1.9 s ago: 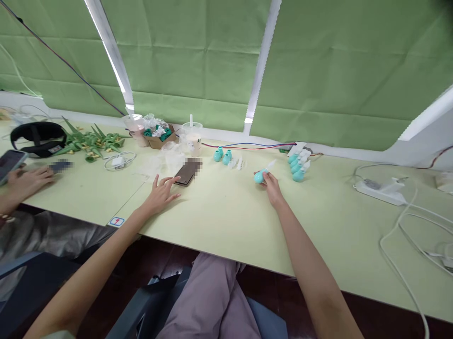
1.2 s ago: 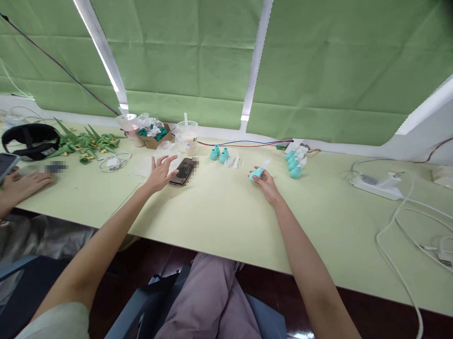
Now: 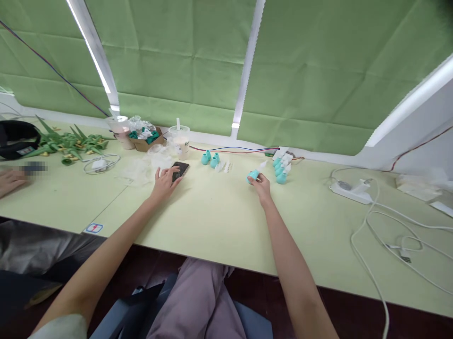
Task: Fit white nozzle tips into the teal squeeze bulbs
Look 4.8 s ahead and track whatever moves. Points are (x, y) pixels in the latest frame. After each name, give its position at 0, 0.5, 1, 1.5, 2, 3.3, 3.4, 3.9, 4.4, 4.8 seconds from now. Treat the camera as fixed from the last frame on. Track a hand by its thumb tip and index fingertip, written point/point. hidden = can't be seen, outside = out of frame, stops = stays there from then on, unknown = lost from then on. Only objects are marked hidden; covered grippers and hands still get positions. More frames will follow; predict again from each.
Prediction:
teal squeeze bulb with white nozzle: (253, 175) (268, 176) (284, 181) (285, 183) (286, 184) (283, 185) stops
round white nozzle collar: hidden hidden hidden hidden hidden (216, 175) (218, 177) (216, 178) (218, 181) (223, 182)
left hand: (181, 177)/(180, 169) (189, 177)/(187, 169) (202, 169)/(202, 164) (207, 174)/(209, 170) (208, 175)/(210, 171) (217, 177)/(218, 174) (217, 180)/(217, 176) (216, 181)/(218, 177) (218, 183)/(221, 178) (223, 186)/(224, 181)
right hand: (249, 176)/(250, 173) (263, 177)/(273, 173) (282, 184)/(290, 179) (282, 185)/(289, 182) (282, 182)/(299, 181) (219, 176)/(219, 174) (224, 177)/(225, 173) (233, 170)/(233, 169) (226, 174)/(225, 174) (227, 179)/(225, 180)

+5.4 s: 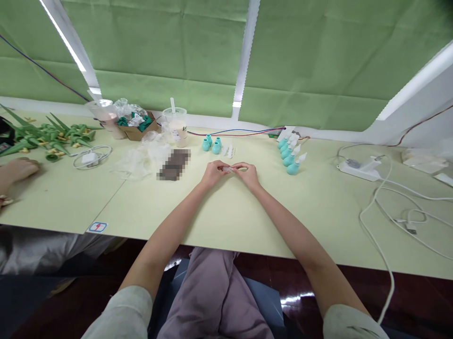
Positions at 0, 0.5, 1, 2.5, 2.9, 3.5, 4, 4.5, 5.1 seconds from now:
left hand: (230, 171)/(230, 167) (230, 170)/(231, 165) (230, 169)/(229, 164) (235, 168)/(232, 164) (229, 168)/(229, 163) (228, 169)/(228, 170) (220, 169)/(218, 161) (176, 176)/(172, 165) (180, 174)/(163, 162)

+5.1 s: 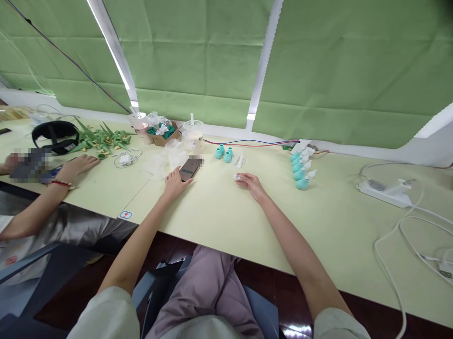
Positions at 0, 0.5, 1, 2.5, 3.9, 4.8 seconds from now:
black smartphone: (190, 169) (190, 170) (187, 199) (184, 208) stops
left hand: (192, 178)/(180, 166) (191, 180)/(179, 167) (187, 217)/(175, 200) (179, 208)/(184, 195) (176, 210)/(183, 197) (182, 208)/(188, 196)

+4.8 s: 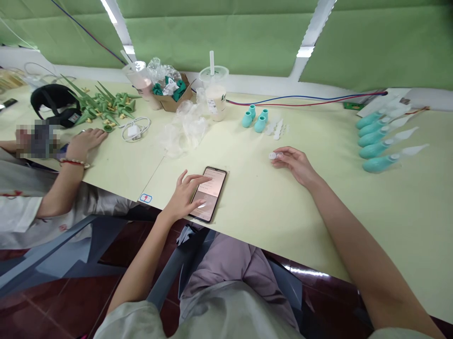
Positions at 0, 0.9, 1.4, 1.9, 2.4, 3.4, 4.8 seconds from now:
black smartphone: (208, 194) (208, 194) (208, 194) (206, 156) (203, 150) stops
round white nozzle collar: (273, 156) (273, 156) (273, 157) (273, 156) (280, 150) (260, 142) (253, 143)
left hand: (208, 200)/(212, 181) (216, 221)/(218, 193) (212, 224)/(195, 189) (206, 175)/(192, 153) (278, 157)/(277, 150) (262, 143)/(261, 139) (253, 146)/(253, 140)
right hand: (279, 155)/(275, 153) (280, 156)/(275, 153) (280, 156)/(275, 154) (279, 157)/(276, 153) (282, 152)/(282, 144) (289, 130)/(287, 126) (283, 134)/(277, 128)

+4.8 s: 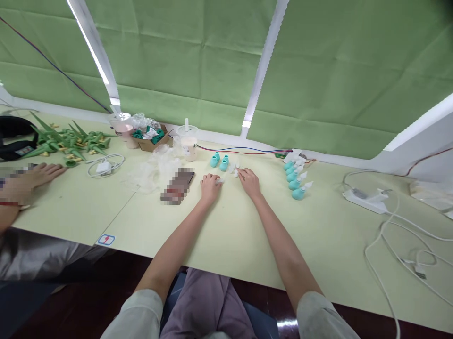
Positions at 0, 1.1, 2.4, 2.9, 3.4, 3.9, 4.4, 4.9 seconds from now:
round white nozzle collar: (220, 181) (239, 191) (239, 194) (246, 199) (247, 200) (245, 200) (245, 195) (251, 188)
white nozzle tip: (236, 172) (241, 190) (242, 193) hidden hidden hidden hidden hidden
left hand: (220, 183)/(220, 179) (242, 192)/(241, 186) (241, 195)/(240, 192) (243, 199)/(246, 198) (243, 202)/(247, 201) (243, 202)/(247, 202) (245, 197)/(245, 194) (224, 178)/(226, 182)
right hand: (241, 174)/(236, 170) (238, 193)/(237, 191) (241, 192)/(242, 192) (247, 200)/(246, 197) (246, 202)/(249, 200) (246, 201)/(248, 199) (247, 194)/(244, 191) (254, 187)/(249, 186)

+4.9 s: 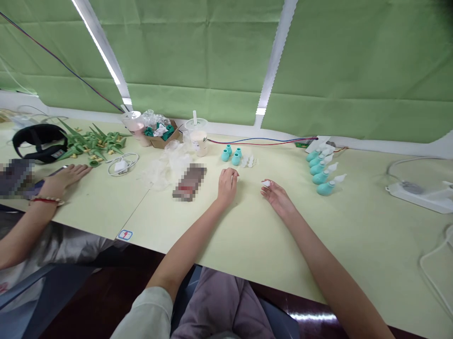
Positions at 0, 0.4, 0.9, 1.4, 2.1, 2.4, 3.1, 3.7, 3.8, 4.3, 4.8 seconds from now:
round white nozzle collar: (266, 184) (271, 183) (269, 183) (268, 183) (261, 184) (260, 184) (258, 189) (260, 187) (259, 188) (272, 177) (272, 177)
left hand: (235, 173)/(238, 177) (234, 176)/(238, 179) (235, 176)/(237, 176) (230, 180)/(233, 171) (256, 187)/(257, 187) (254, 185)/(254, 190) (255, 192)/(256, 190) (256, 191)/(261, 181) (254, 190)/(260, 181) (243, 167)/(241, 168) (244, 164)/(242, 157)
right hand: (270, 182)/(264, 182) (276, 179)/(268, 184) (273, 181)/(267, 183) (271, 182)/(265, 180) (264, 184)/(260, 182) (263, 185)/(262, 183) (260, 190)/(260, 193) (262, 186)/(260, 181) (259, 187)/(256, 184) (273, 179)/(273, 176) (273, 180)/(272, 176)

